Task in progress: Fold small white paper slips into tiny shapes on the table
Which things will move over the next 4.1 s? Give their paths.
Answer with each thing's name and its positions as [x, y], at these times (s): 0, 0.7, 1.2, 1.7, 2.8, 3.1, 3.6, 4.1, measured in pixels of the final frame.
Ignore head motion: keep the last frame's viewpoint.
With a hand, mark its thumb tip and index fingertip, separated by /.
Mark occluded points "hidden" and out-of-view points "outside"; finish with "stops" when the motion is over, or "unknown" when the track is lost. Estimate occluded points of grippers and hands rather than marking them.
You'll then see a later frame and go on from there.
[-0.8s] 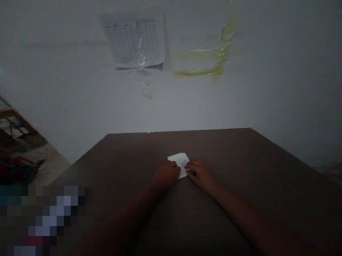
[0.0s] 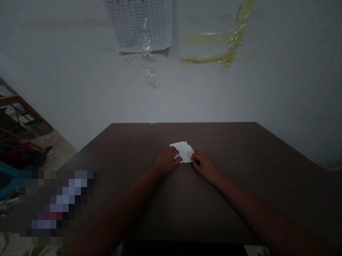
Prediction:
small white paper slip: [185, 154] [183, 156] [189, 164] [192, 173] stops
left hand: [179, 158]/[179, 155] [174, 159]/[178, 153] [181, 172]/[182, 173] [186, 183]/[189, 183] [185, 180]/[190, 179] [185, 179]/[189, 178] [186, 180]/[192, 175] [186, 181]/[191, 179]
right hand: [195, 163]/[191, 162] [195, 165]/[194, 163] [200, 168]/[195, 167] [203, 168]/[198, 168] [201, 166]/[199, 164] [201, 167]/[200, 167] [199, 173]/[196, 171] [204, 174]/[191, 172]

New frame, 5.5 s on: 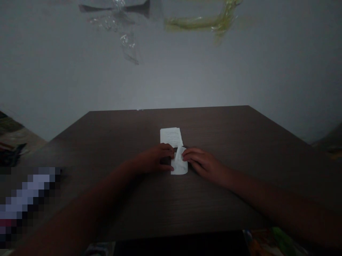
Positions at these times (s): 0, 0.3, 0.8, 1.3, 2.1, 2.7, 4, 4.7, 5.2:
left hand: [172, 169]/[175, 161] [174, 169]/[177, 161] [174, 168]/[177, 161] [174, 168]/[176, 161] [170, 168]/[173, 157] [170, 165]/[173, 164] [169, 161]/[173, 165] stops
right hand: [189, 161]/[182, 163] [189, 157]/[183, 158] [191, 160]/[181, 154] [191, 163]/[180, 150] [188, 167]/[179, 163] [188, 167]/[180, 165] [185, 168]/[177, 167] stops

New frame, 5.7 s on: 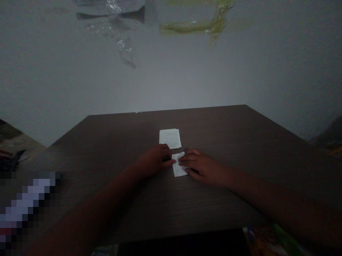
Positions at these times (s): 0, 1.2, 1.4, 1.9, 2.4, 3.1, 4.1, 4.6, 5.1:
left hand: [174, 161]/[171, 162] [176, 168]/[177, 163] [176, 168]/[175, 163] [177, 168]/[178, 162] stops
right hand: [184, 170]/[176, 167] [184, 169]/[179, 167] [185, 163]/[180, 163] [184, 162]/[180, 162] [185, 169]/[184, 171] [185, 159]/[182, 161] [188, 173]/[182, 161] [187, 165]/[183, 161] [185, 154]/[184, 156]

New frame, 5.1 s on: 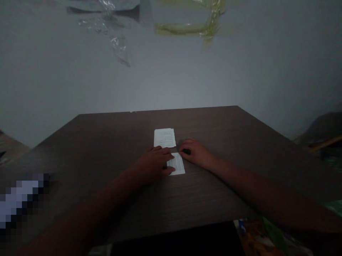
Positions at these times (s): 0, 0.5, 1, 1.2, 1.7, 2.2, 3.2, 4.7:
left hand: [171, 169]/[174, 160] [174, 169]/[176, 158] [173, 170]/[177, 158] [174, 170]/[177, 158] [175, 170]/[178, 157] [176, 170]/[179, 155] [174, 170]/[179, 155] [172, 173]/[179, 163]
right hand: [180, 153]/[179, 155] [180, 171]/[173, 159] [182, 155]/[181, 150] [182, 153]/[182, 150] [182, 156]/[181, 156] [181, 157]/[180, 158] [186, 174]/[185, 178] [184, 158]/[187, 154]

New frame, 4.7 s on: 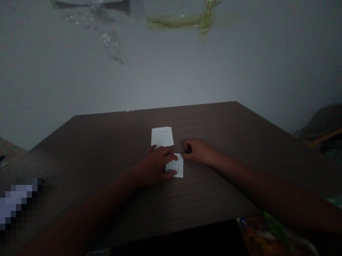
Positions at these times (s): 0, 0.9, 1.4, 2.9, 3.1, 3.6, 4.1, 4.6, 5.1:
small white paper slip: [175, 166] [171, 165] [170, 165] hidden hidden [173, 157] stops
left hand: [170, 172]/[177, 161] [169, 175]/[176, 162] [165, 171]/[178, 159] [170, 162]/[174, 163] [169, 164]/[173, 165] [166, 162]/[169, 164] [158, 158]/[159, 158] [168, 162]/[172, 163] [165, 159]/[167, 161]
right hand: [183, 156]/[186, 153] [180, 171]/[173, 166] [178, 172]/[172, 167] [176, 164]/[178, 167] [176, 163]/[178, 167] [178, 161]/[179, 165] [180, 157]/[182, 161] [176, 162]/[178, 166] [179, 157]/[177, 161]

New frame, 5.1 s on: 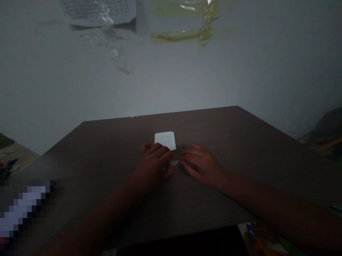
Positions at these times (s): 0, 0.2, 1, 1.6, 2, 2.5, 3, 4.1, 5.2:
small white paper slip: [174, 163] [173, 161] [177, 159] [178, 155] [178, 153] [179, 156] [179, 159] hidden [178, 162]
left hand: [168, 164]/[170, 166] [162, 159]/[163, 162] [168, 159]/[170, 162] [179, 162]/[179, 166] [169, 157]/[170, 162] [177, 162]/[177, 166] [174, 161]/[176, 165] stops
right hand: [182, 162]/[180, 166] [184, 158]/[181, 162] [183, 158]/[180, 157] [186, 160]/[185, 163] [192, 149]/[190, 150] [183, 162]/[182, 164] [187, 157]/[186, 159] [180, 161]/[182, 166] [180, 162]/[182, 166]

